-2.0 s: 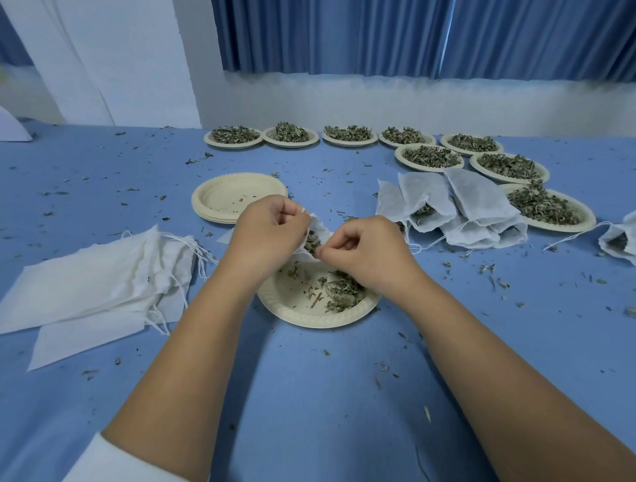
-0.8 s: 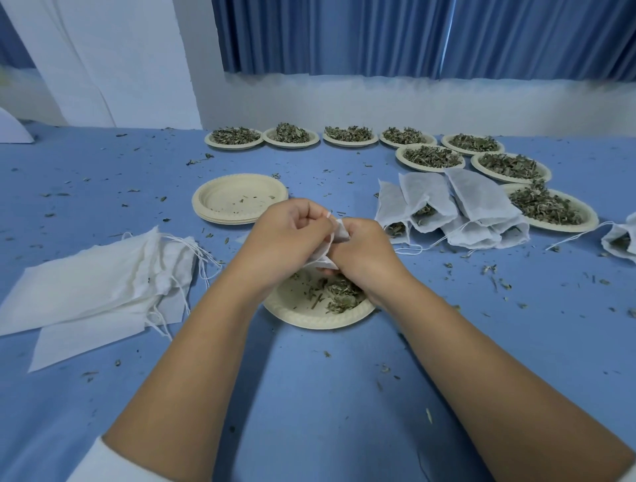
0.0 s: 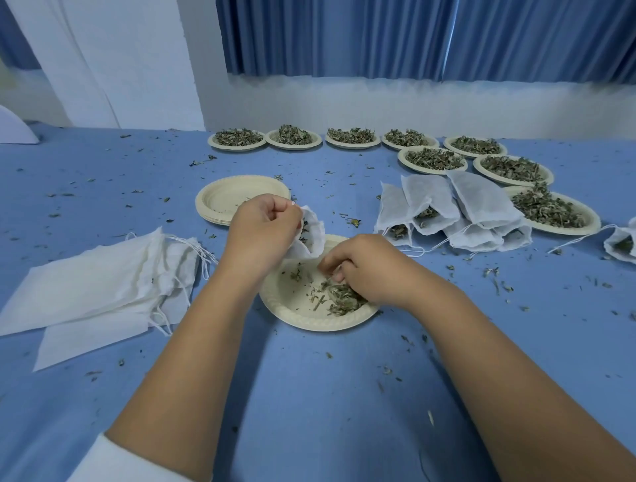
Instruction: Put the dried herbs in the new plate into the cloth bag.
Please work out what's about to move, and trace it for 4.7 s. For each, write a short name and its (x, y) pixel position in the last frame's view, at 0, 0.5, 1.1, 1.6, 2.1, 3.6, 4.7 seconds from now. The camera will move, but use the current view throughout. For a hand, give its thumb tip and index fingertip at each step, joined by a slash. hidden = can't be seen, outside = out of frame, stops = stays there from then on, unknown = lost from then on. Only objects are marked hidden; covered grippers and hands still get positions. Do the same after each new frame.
white cloth drawstring bag: (308, 234) (307, 230) (308, 232) (309, 233) (309, 233) (311, 233) (244, 243)
small heap of dried herbs: (343, 297) (327, 300) (326, 303) (323, 302) (314, 294) (337, 241) (331, 253)
left hand: (292, 210)/(300, 215) (288, 209)/(298, 213) (292, 210)/(300, 215) (292, 210)/(300, 213) (293, 209)/(301, 214) (301, 218)/(313, 221) (320, 221)/(324, 227)
right hand: (355, 262)/(323, 271) (329, 273)/(292, 288) (333, 281)/(312, 285) (318, 284)/(305, 282) (302, 305)/(287, 289) (323, 242)/(314, 237) (338, 243)/(322, 249)

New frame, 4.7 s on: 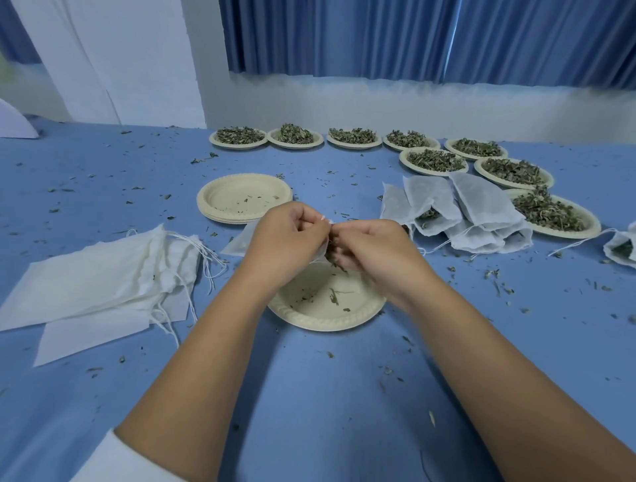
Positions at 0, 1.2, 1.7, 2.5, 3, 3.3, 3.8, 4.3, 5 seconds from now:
white cloth drawstring bag: (246, 241) (321, 247) (322, 246) (312, 236) (310, 233) (311, 240) (312, 235) (328, 247) (326, 235)
left hand: (323, 220)/(327, 227) (324, 219)/(330, 223) (318, 219)/(323, 224) (297, 214)/(306, 214) (294, 212)/(304, 214) (307, 217)/(314, 220) (305, 212)/(314, 218) (330, 219)/(338, 231) (315, 206)/(324, 214)
right hand: (340, 242)/(324, 248) (326, 238)/(319, 237) (321, 243)/(315, 250) (312, 302)/(315, 283) (324, 258)/(316, 256) (319, 240)/(323, 224) (331, 231)/(318, 221) (325, 246)/(319, 237) (334, 210)/(324, 236)

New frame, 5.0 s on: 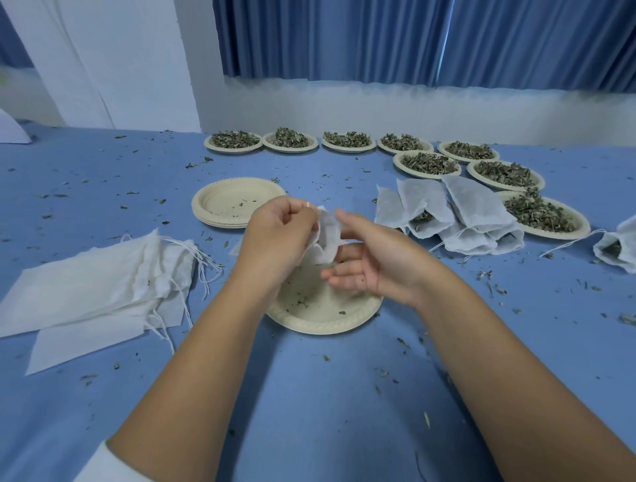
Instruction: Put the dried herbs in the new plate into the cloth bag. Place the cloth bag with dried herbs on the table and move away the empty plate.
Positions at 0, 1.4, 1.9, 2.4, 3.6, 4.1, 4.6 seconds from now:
white cloth drawstring bag: (321, 238) (457, 185) (460, 193) stops
beige paper plate: (322, 290) (320, 286) (313, 273) (256, 189) (236, 198) stops
white cloth drawstring bag: (78, 284) (78, 284) (78, 284) (78, 284) (78, 284) (55, 290) (187, 157)
left hand: (310, 210)/(318, 217) (297, 242)/(291, 228) (269, 239)/(273, 240) (212, 216)/(222, 217) unknown
right hand: (328, 214)/(319, 239) (484, 186)/(482, 184) (357, 252)/(370, 261) (299, 193)/(295, 202) (141, 269)/(113, 259) (124, 275)/(102, 270) (234, 179)/(231, 193)

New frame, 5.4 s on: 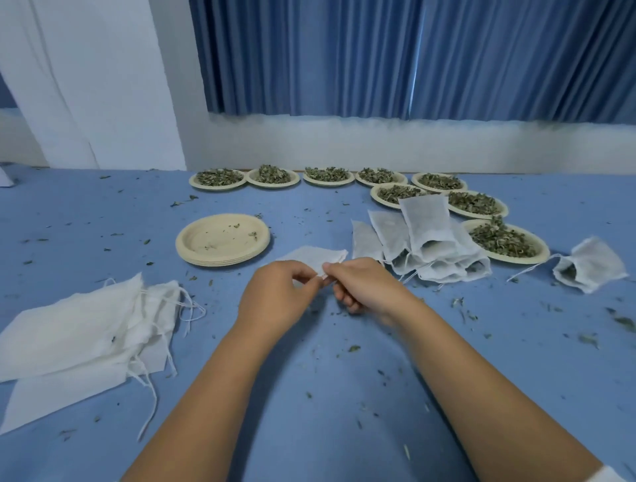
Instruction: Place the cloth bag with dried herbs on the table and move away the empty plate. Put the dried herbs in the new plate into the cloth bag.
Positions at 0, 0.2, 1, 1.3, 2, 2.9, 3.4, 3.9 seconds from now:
white cloth drawstring bag: (311, 260) (319, 261) (360, 250) (360, 251) (358, 250) (249, 225) (264, 241) (279, 256)
beige paper plate: (506, 242) (506, 242) (502, 242) (499, 241) (513, 221) (311, 267) (316, 320) (315, 324)
heap of dried herbs: (502, 238) (502, 238) (501, 238) (497, 237) (510, 219) (306, 265) (312, 316) (304, 330)
left hand: (319, 275)/(318, 278) (321, 269)/(326, 282) (361, 261)/(370, 274) (359, 260)/(368, 273) (356, 259)/(365, 270) (225, 235)/(223, 236) (242, 240)/(247, 241) (259, 251)/(262, 252)
right hand: (323, 264)/(321, 286) (373, 231)/(368, 262) (493, 260)/(496, 256) (494, 250)/(489, 250) (507, 240)/(505, 232) (359, 268)/(393, 293) (358, 303)/(396, 320) (251, 303)/(254, 302)

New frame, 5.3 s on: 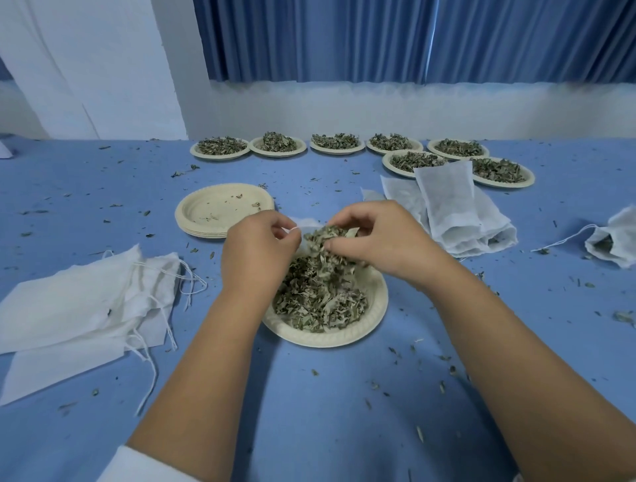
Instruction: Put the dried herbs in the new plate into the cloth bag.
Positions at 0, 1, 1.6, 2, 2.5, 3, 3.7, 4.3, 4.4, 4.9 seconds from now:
white cloth drawstring bag: (303, 228) (306, 251) (235, 245) (297, 252) (300, 250) (298, 236) (302, 235) (292, 234) stops
left hand: (293, 227)/(295, 225) (309, 224)/(311, 232) (305, 233)/(308, 239) (301, 231)/(309, 234) (305, 230)/(311, 232) (290, 222)/(295, 229) (297, 225)/(301, 233) (276, 223)/(284, 230) (273, 220)/(280, 228) (278, 224)/(284, 230)
right hand: (323, 244)/(323, 233) (320, 244)/(312, 231) (321, 242)/(314, 233) (311, 246)/(321, 231) (311, 248)/(320, 241) (313, 246)/(316, 237) (319, 245)/(312, 238) (301, 270)/(303, 262) (296, 305)/(296, 279) (318, 281)/(307, 268)

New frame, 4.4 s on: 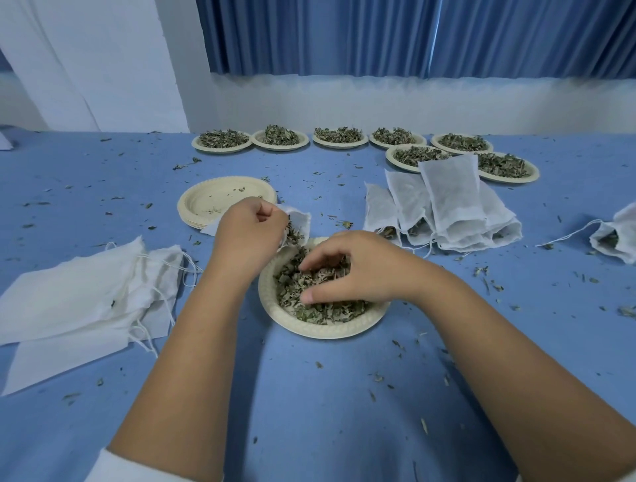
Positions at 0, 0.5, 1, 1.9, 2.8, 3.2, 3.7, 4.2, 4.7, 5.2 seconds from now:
white cloth drawstring bag: (295, 225) (298, 227) (299, 248) (300, 248) (304, 243) (315, 253) (310, 230) (316, 245) (318, 238) (326, 254)
left hand: (277, 213)/(284, 221) (282, 216)/(288, 222) (306, 220)/(307, 233) (306, 226)/(310, 233) (308, 226)/(307, 233) (322, 239)/(322, 248) (293, 216)/(299, 227) (311, 223)/(313, 231) (310, 218)/(310, 228) (330, 234)/(332, 245)
right hand: (301, 297)/(300, 272) (322, 274)/(310, 261) (327, 237)/(332, 220) (311, 236)/(314, 232) (310, 235)/(319, 217) (321, 246)/(325, 235) (325, 232)/(327, 230) (313, 234)/(328, 222) (321, 231)/(315, 225) (324, 247)/(323, 238)

